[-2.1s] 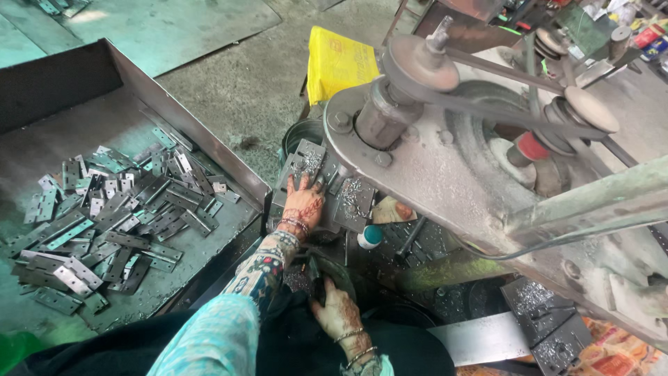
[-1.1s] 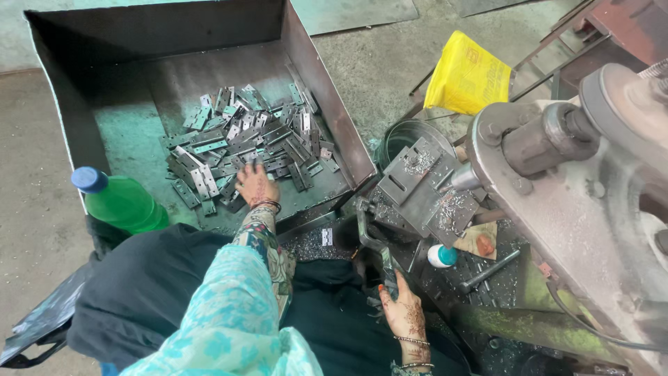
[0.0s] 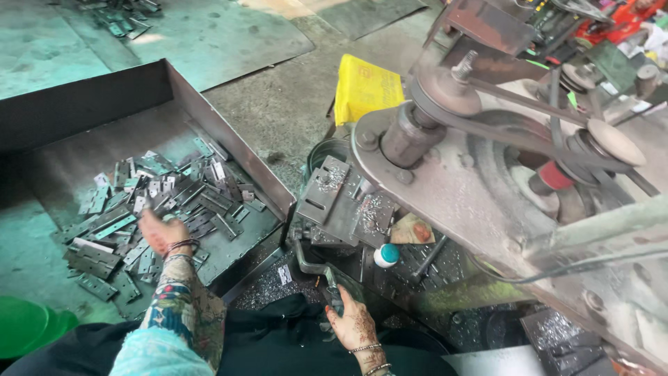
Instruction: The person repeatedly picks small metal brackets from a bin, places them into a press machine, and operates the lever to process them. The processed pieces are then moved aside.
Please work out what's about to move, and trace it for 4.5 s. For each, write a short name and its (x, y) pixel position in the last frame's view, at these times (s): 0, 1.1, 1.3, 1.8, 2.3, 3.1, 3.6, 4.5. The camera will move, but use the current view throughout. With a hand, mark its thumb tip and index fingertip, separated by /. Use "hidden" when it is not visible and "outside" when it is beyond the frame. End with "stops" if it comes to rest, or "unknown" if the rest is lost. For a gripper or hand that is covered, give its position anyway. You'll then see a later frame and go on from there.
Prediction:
bent metal lever handle: (332, 284) (328, 291) (327, 302) (328, 305) (327, 301) (331, 296) (327, 304) (327, 287)
small steel hinge bracket: (145, 212) (349, 201) (351, 200) (351, 197) (350, 194) (352, 195) (352, 194) (330, 227)
left hand: (170, 220)/(150, 203) (337, 216)/(340, 211) (337, 218)/(341, 208) (344, 209)/(349, 198) (343, 212)/(344, 195) (344, 215)/(345, 200) (346, 207)/(351, 194) (321, 250)/(328, 235)
right hand: (327, 309)/(341, 284) (321, 321)/(340, 292) (316, 331)/(335, 305) (319, 321)/(337, 294) (321, 320)/(336, 295) (322, 324)/(339, 294) (319, 326)/(335, 297) (322, 313)/(338, 290)

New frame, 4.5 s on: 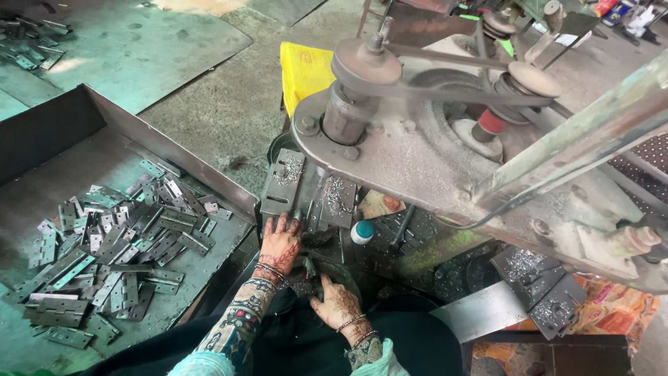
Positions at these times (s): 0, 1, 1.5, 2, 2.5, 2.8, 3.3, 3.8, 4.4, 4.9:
bent metal lever handle: (312, 274) (315, 266) (316, 275) (318, 287) (315, 293) (315, 266) (316, 285) (315, 266) (312, 263) (316, 268)
small steel hinge bracket: (303, 216) (316, 197) (313, 191) (316, 183) (318, 181) (317, 177) (316, 177) hidden hidden hidden
left hand: (297, 240)/(302, 224) (315, 212)/(314, 199) (308, 210)/(312, 199) (307, 205)/(311, 195) (311, 194)/(315, 183) (309, 194)/(313, 182) (315, 192)/(315, 181) (198, 264)/(183, 252) (217, 260)/(219, 244) (209, 269)/(198, 244)
right hand: (312, 300)/(323, 274) (320, 286)/(326, 260) (315, 301)/(325, 275) (312, 315)/(326, 285) (311, 316)/(323, 296) (317, 293)/(327, 272) (316, 306)/(325, 279) (320, 290)/(329, 266) stops

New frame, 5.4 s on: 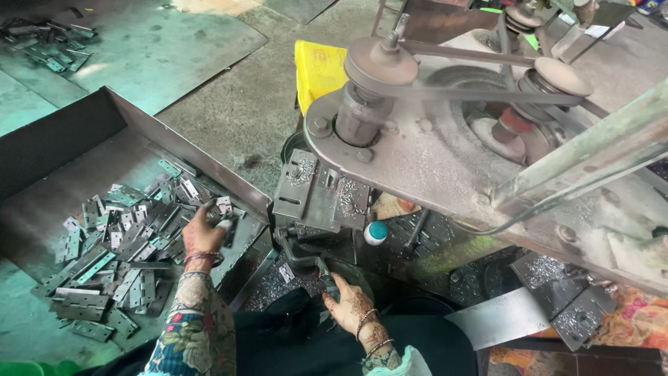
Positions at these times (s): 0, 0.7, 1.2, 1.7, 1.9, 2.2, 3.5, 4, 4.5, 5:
bent metal lever handle: (325, 274) (323, 275) (323, 279) (325, 269) (322, 287) (325, 282) (319, 282) (319, 276) (318, 270) (318, 276)
small steel hinge bracket: (216, 214) (326, 203) (326, 190) (326, 180) (326, 181) (325, 184) (313, 223) (322, 214) (320, 203) (318, 198)
left hand: (227, 226)/(213, 204) (329, 218)/(317, 209) (323, 204)/(320, 200) (316, 198)/(322, 186) (317, 195)/(323, 184) (318, 198)/(324, 187) (301, 243)/(308, 224) (295, 226)/(294, 209) (315, 219)/(314, 204) (310, 218)/(314, 203)
right hand: (326, 296)/(334, 272) (323, 297)/(332, 272) (323, 306)/(335, 282) (328, 295)/(337, 272) (320, 310)/(331, 279) (324, 308)/(337, 280) (319, 304)/(330, 283) (331, 226)/(340, 215) (319, 292)/(326, 265) (315, 301)/(329, 272)

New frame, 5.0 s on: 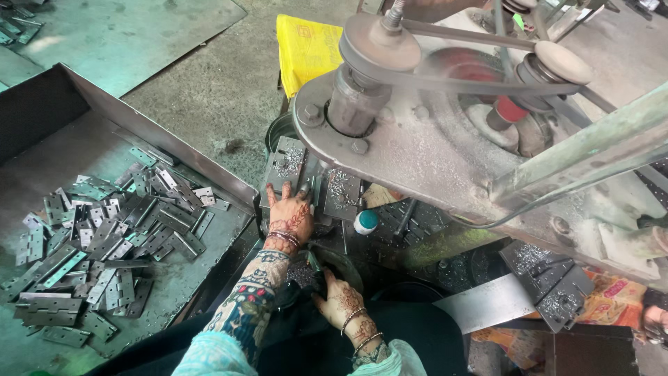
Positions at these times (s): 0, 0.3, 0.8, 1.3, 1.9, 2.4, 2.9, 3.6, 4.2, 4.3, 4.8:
bent metal lever handle: (316, 272) (315, 271) (316, 286) (317, 270) (318, 271) (321, 267) (314, 271) (319, 271) (317, 271) (316, 271) (321, 280)
small steel hinge bracket: (314, 191) (313, 195) (316, 182) (318, 173) (318, 175) (285, 177) hidden hidden hidden hidden hidden
small steel hinge bracket: hidden hidden hidden hidden hidden hidden (181, 248) (269, 189) (315, 191) (314, 189) (318, 181)
left hand: (306, 212)/(310, 196) (314, 213)/(305, 207) (308, 199)/(310, 194) (310, 188)/(313, 180) (309, 187)/(316, 170) (291, 197)/(288, 181) (196, 252)/(169, 249) (274, 201)/(254, 176) (303, 210)/(305, 206) (304, 205)/(308, 200) (307, 198)/(313, 190)
right hand: (314, 297)/(327, 266) (314, 296)/(326, 267) (312, 312)/(326, 279) (316, 295)/(326, 264) (319, 296)/(329, 269) (323, 292)/(333, 268) (320, 294)/(328, 268) (318, 293)/(327, 267) (317, 294)/(326, 268) (318, 294)/(328, 268) (318, 310)/(329, 279)

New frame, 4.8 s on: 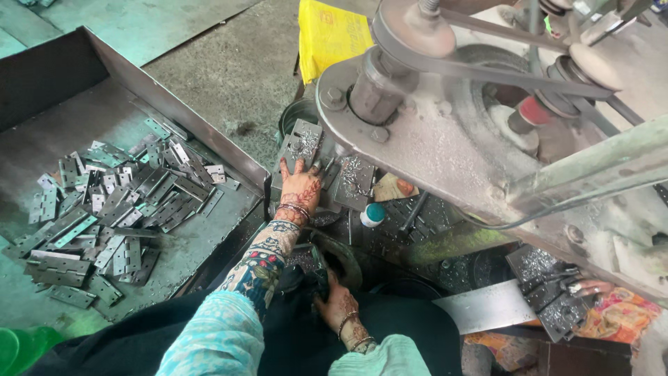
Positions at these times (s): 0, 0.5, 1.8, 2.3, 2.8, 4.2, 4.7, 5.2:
small steel hinge bracket: (328, 171) (327, 170) (329, 171) (328, 167) (323, 174) (320, 207) (327, 182) (329, 172)
left hand: (315, 187)/(321, 180) (318, 186)/(326, 175) (318, 180)/(325, 168) (321, 178)/(328, 164) (313, 196)/(320, 179) (312, 202)/(308, 183) (319, 194)/(323, 178) (318, 188)/(321, 177)
right hand: (315, 299)/(328, 270) (314, 299)/(328, 269) (310, 309)/(325, 282) (312, 304)/(325, 272) (316, 292)/(328, 269) (327, 218)/(326, 205) (319, 295)/(332, 270) (318, 291)/(330, 265)

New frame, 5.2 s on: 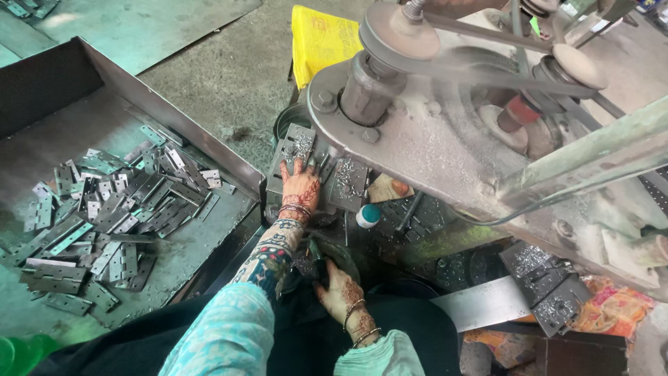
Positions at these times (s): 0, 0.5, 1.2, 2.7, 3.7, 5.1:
small steel hinge bracket: (324, 169) (323, 169) (308, 162) hidden hidden hidden
small steel hinge bracket: hidden hidden hidden (186, 202) (211, 222) (250, 208)
left hand: (313, 186)/(316, 175) (316, 181)/(318, 167) (308, 173)/(311, 156) (204, 218)/(203, 211) (215, 221)/(200, 212) (241, 217)/(237, 203)

